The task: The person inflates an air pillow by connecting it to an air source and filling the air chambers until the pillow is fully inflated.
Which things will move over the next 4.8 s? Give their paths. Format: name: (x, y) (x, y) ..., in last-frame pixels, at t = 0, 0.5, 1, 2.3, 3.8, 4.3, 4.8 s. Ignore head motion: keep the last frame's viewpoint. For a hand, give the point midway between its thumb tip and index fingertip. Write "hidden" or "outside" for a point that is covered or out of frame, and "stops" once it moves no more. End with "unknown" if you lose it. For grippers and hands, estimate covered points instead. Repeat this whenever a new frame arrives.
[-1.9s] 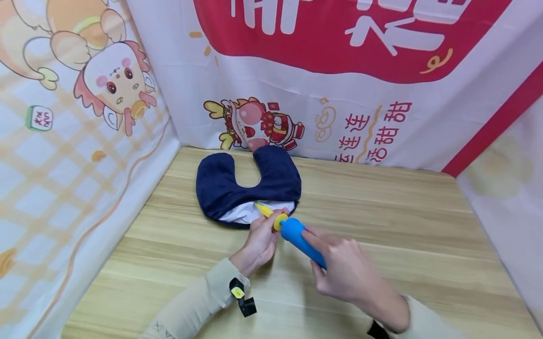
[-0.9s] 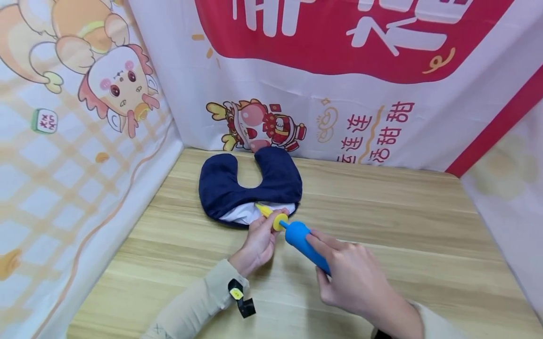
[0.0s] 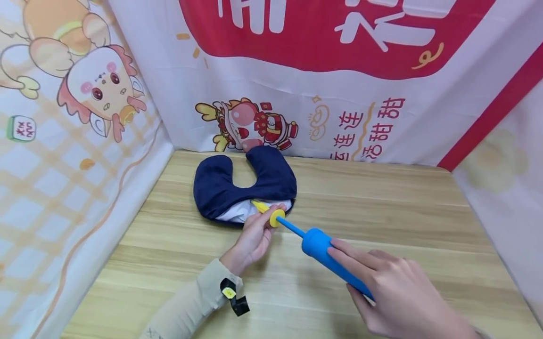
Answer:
blue hand pump with yellow nozzle: (321, 248) (294, 237) (330, 252) (318, 243) (302, 239) (333, 254) (295, 240)
right hand: (330, 269) (299, 251) (341, 274) (327, 261) (306, 252) (341, 276) (299, 255)

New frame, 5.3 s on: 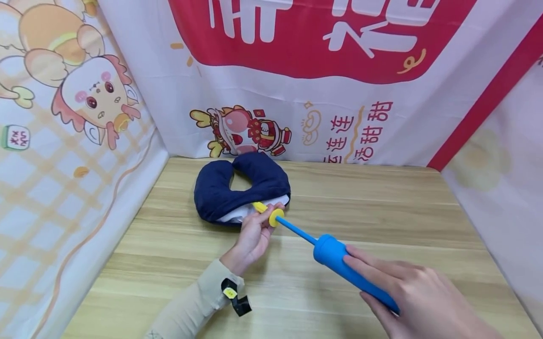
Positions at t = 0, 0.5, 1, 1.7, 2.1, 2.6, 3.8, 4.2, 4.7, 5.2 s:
blue hand pump with yellow nozzle: (332, 253) (293, 238) (333, 250) (307, 240) (326, 247) (308, 241) (302, 235) (305, 234) (309, 235) (309, 240)
left hand: (270, 204) (275, 212) (270, 203) (269, 206) (269, 204) (270, 206) (257, 217) (252, 206) stops
right hand: (336, 273) (299, 253) (340, 268) (308, 252) (331, 265) (309, 253) (304, 242) (307, 241) (308, 236) (285, 230)

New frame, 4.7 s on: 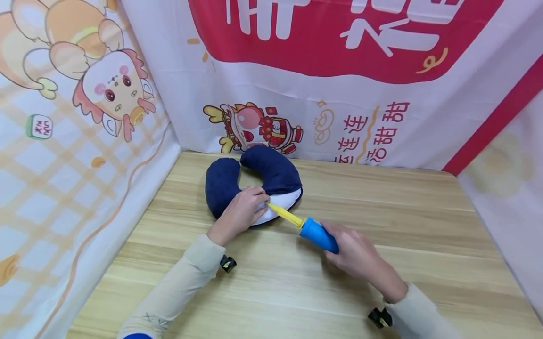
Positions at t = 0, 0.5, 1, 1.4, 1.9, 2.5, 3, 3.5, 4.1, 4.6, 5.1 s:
blue hand pump with yellow nozzle: (319, 235) (319, 240) (325, 235) (338, 229) (384, 214) (383, 218) (382, 219) (383, 225) stops
left hand: (265, 205) (266, 205) (267, 207) (270, 208) (276, 208) stops
right hand: (318, 236) (295, 228) (299, 228) (314, 223) (361, 210) (359, 214) (357, 213) (324, 209) (286, 215) (281, 215) (279, 215)

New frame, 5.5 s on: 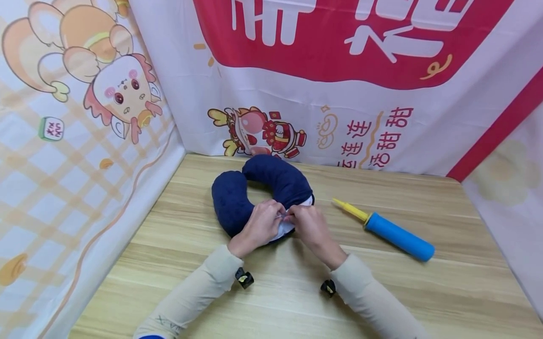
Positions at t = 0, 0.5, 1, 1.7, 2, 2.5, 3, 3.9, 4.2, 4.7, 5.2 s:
navy U-shaped inflatable neck pillow: (265, 203) (265, 202) (264, 203) (264, 209) (264, 209) (267, 207) (274, 206) (274, 208) (275, 207) (278, 203) (277, 203)
left hand: (279, 215) (276, 209) (279, 214) (280, 230) (276, 231) (246, 220) (241, 222) (273, 243) stops
right hand: (282, 218) (281, 215) (286, 217) (310, 195) (307, 198) (306, 223) (282, 240) (271, 245) (272, 241) (280, 226) (280, 227)

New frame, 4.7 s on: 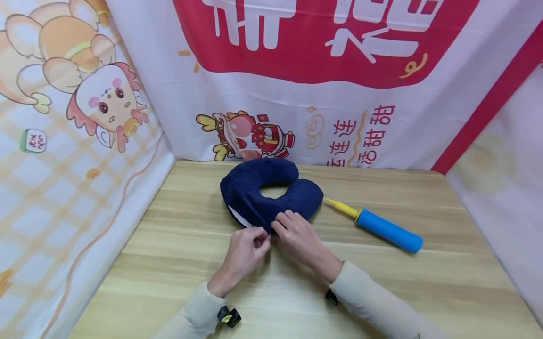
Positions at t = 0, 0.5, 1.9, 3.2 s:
left hand: (265, 240) (263, 241) (245, 227) (231, 224)
right hand: (271, 227) (270, 228) (274, 222) (271, 215)

